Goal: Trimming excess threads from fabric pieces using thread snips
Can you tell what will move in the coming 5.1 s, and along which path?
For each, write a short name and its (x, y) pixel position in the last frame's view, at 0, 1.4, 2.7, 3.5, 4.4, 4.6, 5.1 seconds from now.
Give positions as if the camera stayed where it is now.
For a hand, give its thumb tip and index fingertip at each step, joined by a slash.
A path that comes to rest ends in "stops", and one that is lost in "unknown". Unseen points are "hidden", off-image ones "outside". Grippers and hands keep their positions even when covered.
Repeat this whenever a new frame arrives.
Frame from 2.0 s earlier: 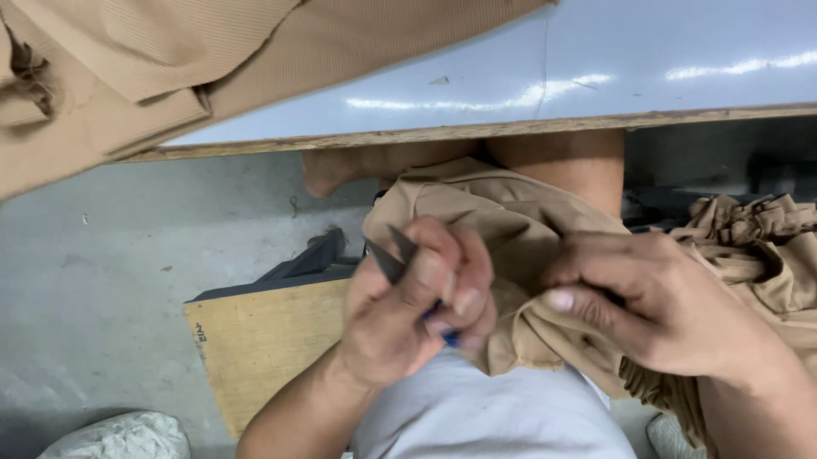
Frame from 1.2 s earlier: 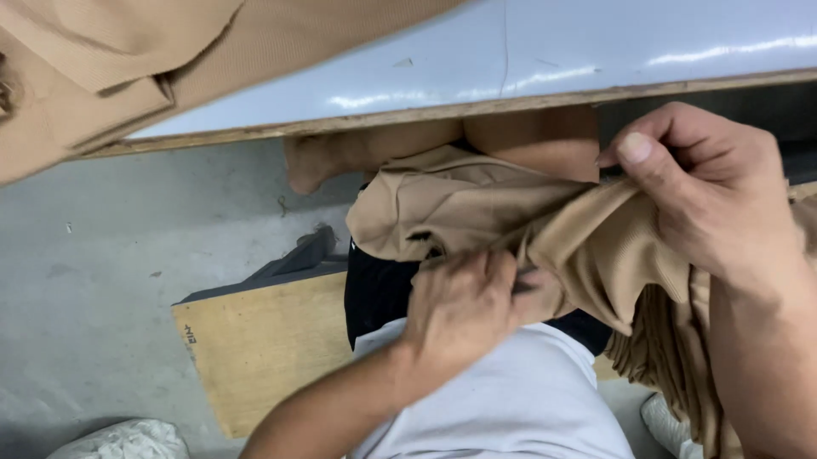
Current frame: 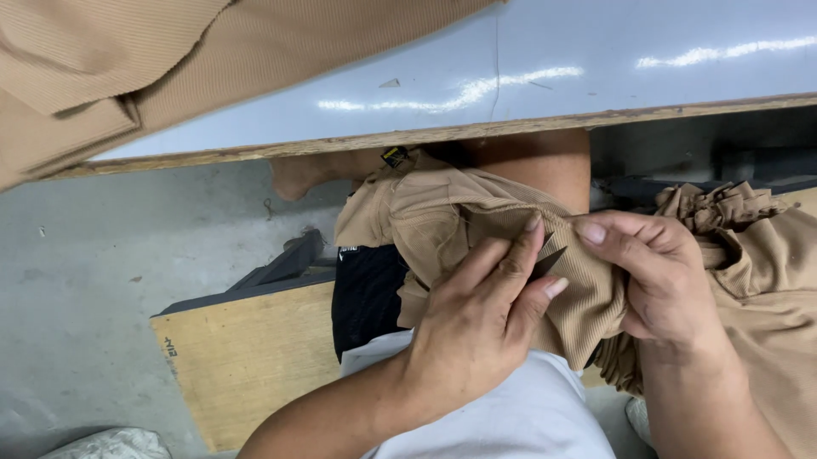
blue-handled thread snips: (539, 268) (544, 270) (544, 281) (516, 307) (378, 246) (362, 260) (498, 275)
tan ribbed garment: (485, 236) (488, 238) (483, 233) (478, 234) (481, 254) (476, 255) (494, 234)
left hand: (558, 289)/(537, 220) (561, 292)/(543, 227) (566, 294)/(547, 232) (530, 314)/(517, 261) (407, 237)/(394, 197) (416, 249)/(400, 208) (497, 286)/(499, 265)
right hand: (587, 233)/(568, 227) (589, 242)/(572, 247) (570, 278)/(557, 239) (543, 269)/(532, 252) (546, 244)/(547, 246) (544, 246)/(546, 251) (533, 278)/(529, 249)

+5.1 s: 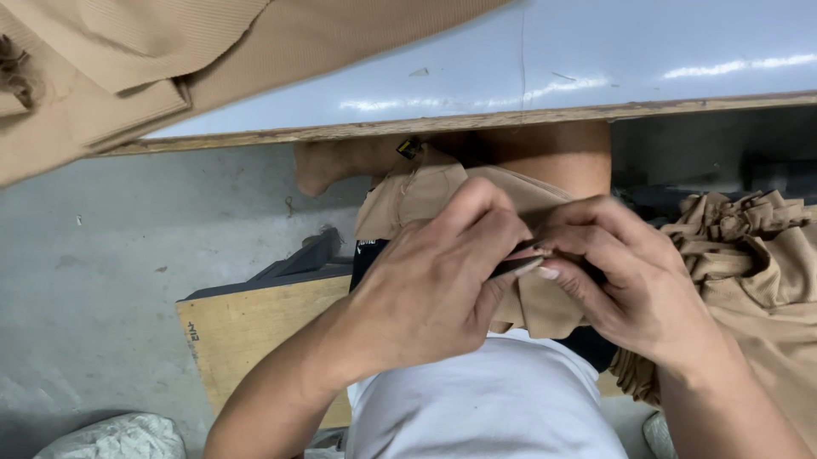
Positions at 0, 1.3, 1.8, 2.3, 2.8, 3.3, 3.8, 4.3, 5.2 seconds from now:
blue-handled thread snips: (513, 260) (347, 237) (504, 248) (502, 388) (481, 295) (461, 247) (487, 262) (360, 245) (469, 335)
tan ribbed garment: (511, 223) (525, 253) (552, 256) (605, 285) (572, 222) (566, 228) (558, 234) (545, 244) (538, 245)
left hand: (513, 271)/(515, 251) (390, 227)/(376, 209) (482, 227)/(529, 214) (504, 365)/(540, 370) (524, 289)/(528, 288) (507, 253)/(509, 273) (532, 272)/(526, 293) (394, 213)/(405, 228) (444, 307)/(485, 278)
right hand: (548, 268)/(545, 240) (659, 260)/(647, 244) (661, 239)/(640, 234) (673, 233)/(647, 179) (509, 278)/(558, 249) (526, 307)/(545, 296) (586, 332)/(553, 312) (572, 319)/(570, 316) (563, 293)/(558, 263)

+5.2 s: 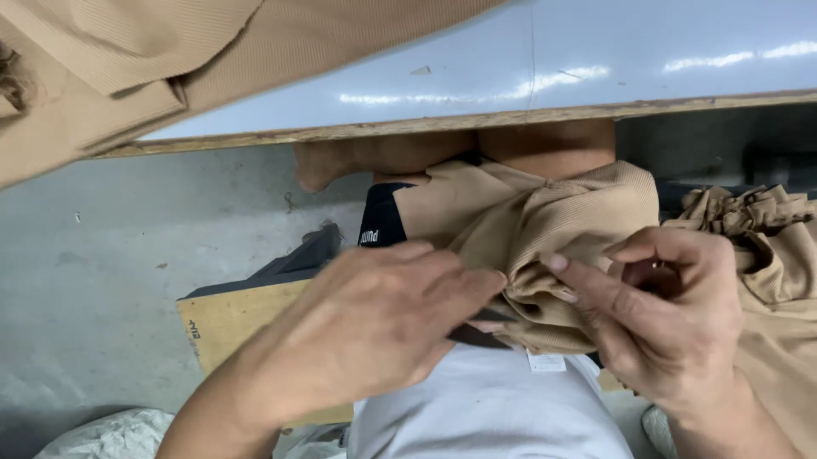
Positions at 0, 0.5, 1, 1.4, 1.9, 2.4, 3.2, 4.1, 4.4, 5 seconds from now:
blue-handled thread snips: (472, 334) (464, 283) (405, 229) (438, 244) (431, 236) (471, 258) (434, 254) (407, 257) (432, 295) (496, 355)
tan ribbed garment: (543, 242) (547, 240) (541, 253) (555, 241) (553, 260) (561, 237) (546, 248) (542, 256) (547, 238) (541, 256)
left hand: (447, 306)/(488, 276) (501, 256)/(461, 281) (477, 231)/(416, 254) (524, 254)/(452, 274) (502, 235)/(442, 256) (542, 262)/(472, 283) (469, 272)/(472, 274) (454, 235)/(468, 243) (477, 258)/(488, 269) (473, 313)/(473, 315)
right hand: (567, 291)/(562, 261) (540, 327)/(558, 297) (600, 300)/(585, 276) (536, 312)/(546, 299) (564, 342)/(584, 332) (520, 328)/(539, 297) (531, 318)/(539, 306) (559, 342)/(568, 337) (507, 325)/(505, 302) (572, 350)/(593, 330)

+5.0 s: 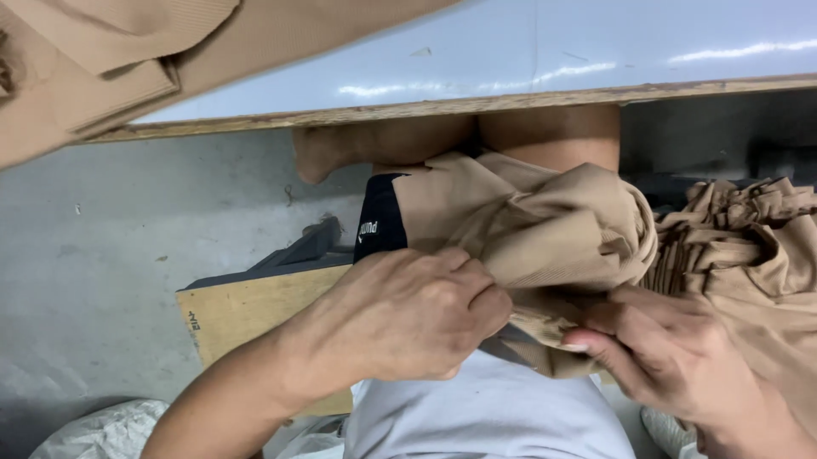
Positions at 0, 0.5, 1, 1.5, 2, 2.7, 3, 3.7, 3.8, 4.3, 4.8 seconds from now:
blue-handled thread snips: (495, 348) (522, 343) (467, 327) (290, 231) (142, 215) (499, 235) (479, 199) (425, 211) (417, 216) (436, 176) (483, 210)
tan ribbed garment: (543, 249) (543, 233) (538, 246) (538, 254) (535, 251) (553, 240) (560, 250) (546, 239) (540, 241) (524, 243) (538, 241)
left hand: (473, 306)/(473, 308) (489, 303)/(491, 302) (437, 309)/(466, 298) (338, 219)/(347, 221) (159, 208)/(174, 198) (535, 254)/(505, 223) (464, 224)/(518, 166) (435, 225)/(462, 190) (441, 223)/(458, 174) (474, 169)/(464, 148) (512, 217)/(518, 159)
right hand: (572, 344)/(594, 324) (529, 332)/(530, 300) (567, 339)/(568, 321) (640, 323)/(634, 300) (600, 346)/(582, 319) (517, 370)/(512, 338) (558, 395)/(557, 350) (601, 302)/(597, 273) (612, 271)/(604, 257) (525, 211)/(565, 167) (545, 221)/(567, 169)

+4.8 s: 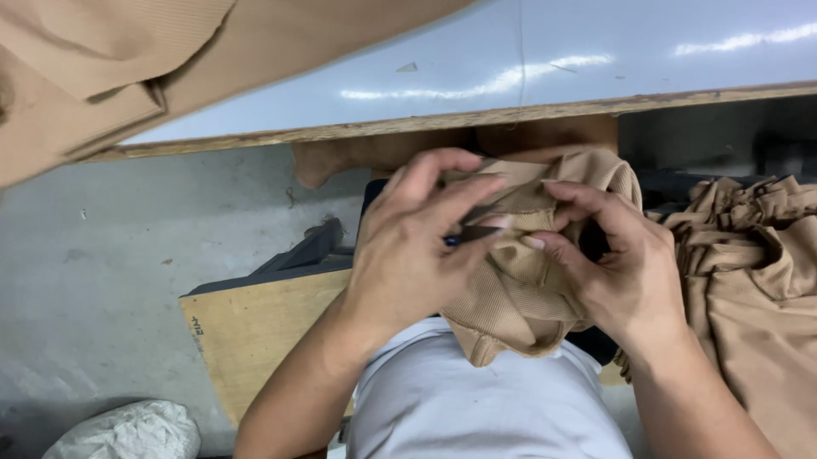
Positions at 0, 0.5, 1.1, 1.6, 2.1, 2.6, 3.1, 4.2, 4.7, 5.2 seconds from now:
blue-handled thread snips: (467, 232) (450, 223) (468, 262) (544, 253) (506, 234) (423, 298) (492, 296) (491, 350) (517, 379) (509, 313)
tan ribbed garment: (523, 261) (526, 270) (539, 273) (550, 277) (542, 281) (528, 315) (530, 317) (519, 343) (541, 361) (560, 291)
tangle of tan thread: hidden hidden hidden hidden hidden hidden hidden (683, 276) (707, 189) (726, 119)
left hand: (497, 238)/(500, 181) (489, 214)/(484, 212) (515, 271)/(484, 215) (542, 263)/(533, 220) (505, 250)/(503, 218) (496, 287)/(508, 286) (527, 321)/(545, 279) (523, 358)/(561, 334) (540, 379)/(573, 348) (546, 326)/(554, 334)
right hand: (532, 239)/(552, 188) (534, 255)/(543, 215) (586, 196)/(542, 189) (576, 214)/(538, 206) (586, 235)/(547, 225) (697, 276)/(623, 190) (804, 124)/(809, 142) (510, 324)/(509, 347) (814, 144)/(756, 205) outside

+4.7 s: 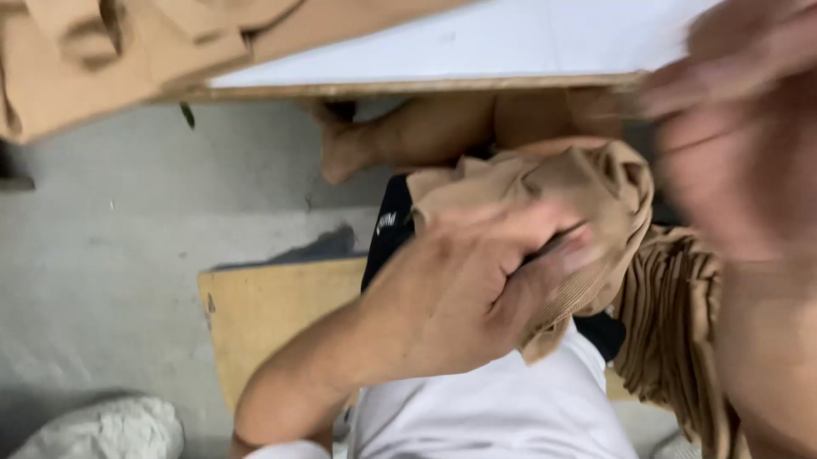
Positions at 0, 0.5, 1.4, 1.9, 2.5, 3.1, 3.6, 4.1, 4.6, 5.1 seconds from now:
blue-handled thread snips: (546, 247) (536, 230) (495, 205) (487, 200) (474, 193) (493, 244) (383, 203) (423, 258) (505, 214) (538, 199)
tan ribbed garment: (568, 229) (582, 210) (555, 213) (580, 200) (576, 206) (565, 205) (522, 198) (612, 217) (555, 225) (555, 225)
tangle of tan thread: (707, 85) (724, 47) (779, 78) (774, 83) (798, 127) hidden hidden hidden hidden hidden
left hand: (567, 243)/(596, 217) (568, 240)/(576, 248) (531, 209)/(523, 205) (581, 244)/(583, 210) (525, 201)/(506, 160) (555, 262)/(505, 240) (428, 179)/(420, 190) (488, 265)/(467, 280) (500, 221)/(550, 192) (554, 189)/(574, 175)
right hand: (791, 55)/(748, 108) outside (784, 150)/(770, 163) (790, 151)/(765, 160) (809, 147)/outside (782, 161)/(805, 147) (669, 234)/(654, 228) outside (571, 278)/(582, 282) (544, 275)/(561, 268)

